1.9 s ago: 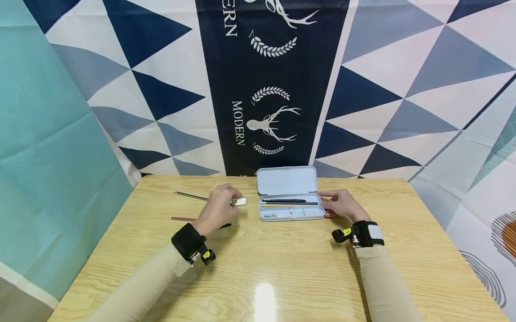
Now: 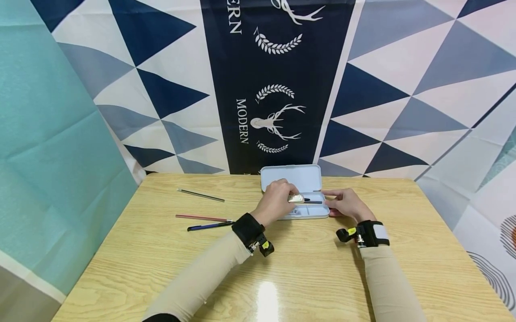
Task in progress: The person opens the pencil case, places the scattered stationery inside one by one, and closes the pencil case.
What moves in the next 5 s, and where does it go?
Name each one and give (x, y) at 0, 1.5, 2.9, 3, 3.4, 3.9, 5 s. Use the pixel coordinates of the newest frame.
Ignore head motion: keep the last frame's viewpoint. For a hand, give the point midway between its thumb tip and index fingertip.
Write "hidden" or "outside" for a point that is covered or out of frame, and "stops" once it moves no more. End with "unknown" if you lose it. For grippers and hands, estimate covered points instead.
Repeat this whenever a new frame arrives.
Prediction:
white eraser in a yellowish sleeve: (296, 199) (314, 204) (317, 209) stops
left hand: (303, 198) (322, 205) (322, 211) (322, 211) (321, 210) (322, 210) (311, 213)

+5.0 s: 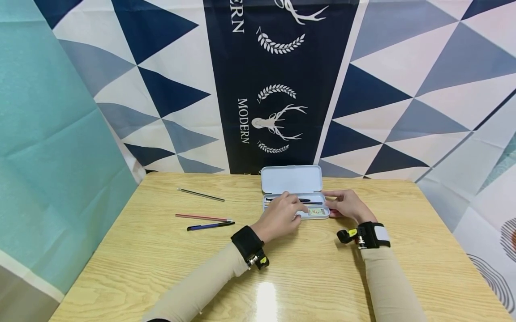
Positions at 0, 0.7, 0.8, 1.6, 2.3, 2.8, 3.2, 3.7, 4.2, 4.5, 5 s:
left hand: (311, 213) (293, 223) (291, 223) (267, 220) (245, 211) (225, 204) (213, 207) (205, 217) stops

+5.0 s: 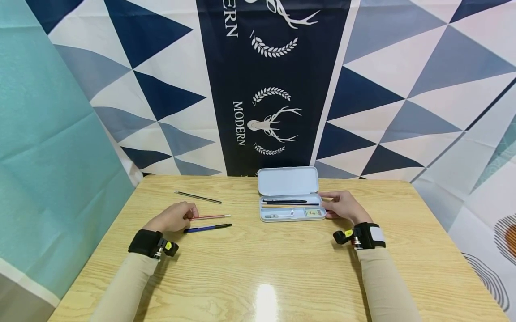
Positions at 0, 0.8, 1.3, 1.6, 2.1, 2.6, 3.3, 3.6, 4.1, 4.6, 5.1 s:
red pencil: (202, 217) (205, 211) (207, 202) (210, 202) (216, 201) (224, 202) (239, 201) (246, 200) (256, 198) (268, 198) (279, 202)
left hand: (201, 221) (203, 215) (206, 206) (209, 206) (215, 205) (222, 203) (235, 201) (241, 200) (254, 199) (264, 200) (273, 202)

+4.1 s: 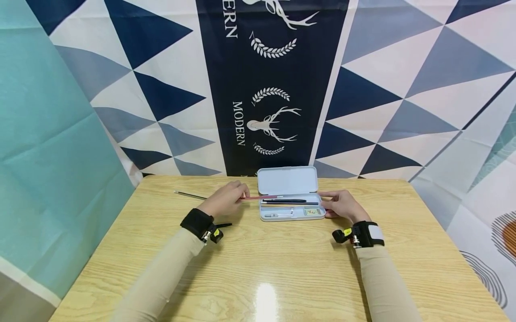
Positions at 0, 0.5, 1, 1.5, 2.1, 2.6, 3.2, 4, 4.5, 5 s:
red pencil: (256, 198) (268, 198) (279, 201) (287, 196) (295, 198) (292, 204) stops
left hand: (253, 199) (264, 199) (273, 202) (282, 199) (291, 201) (289, 203) (287, 203) (286, 196) (269, 191) (253, 191)

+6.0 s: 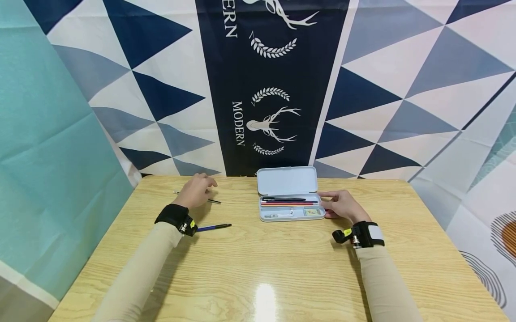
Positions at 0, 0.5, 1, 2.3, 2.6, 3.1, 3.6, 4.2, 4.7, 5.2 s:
dark striped pencil: (211, 200) (211, 200) (198, 197) (201, 196) (201, 195) (200, 193) (199, 188) (203, 188) (215, 191) (224, 185)
left hand: (221, 190) (208, 188) (205, 192) (203, 198) (202, 198) (201, 196) (200, 190) (204, 189) (216, 189) (224, 190)

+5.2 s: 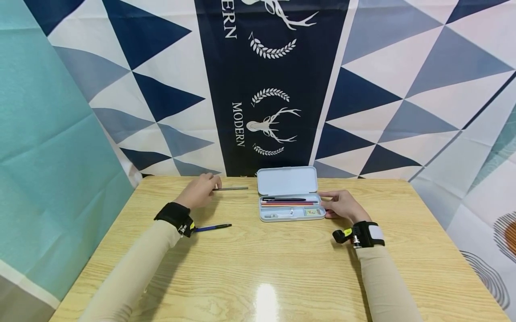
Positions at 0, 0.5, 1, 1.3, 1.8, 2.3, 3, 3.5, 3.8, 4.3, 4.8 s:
dark striped pencil: (223, 189) (238, 194) (245, 194) (250, 194) (258, 195) (268, 197) (281, 196) (290, 196) (291, 197) (292, 202) (292, 202)
left hand: (224, 190) (236, 194) (244, 194) (249, 194) (257, 195) (267, 198) (280, 198) (286, 197) (289, 198) (292, 202) (294, 202)

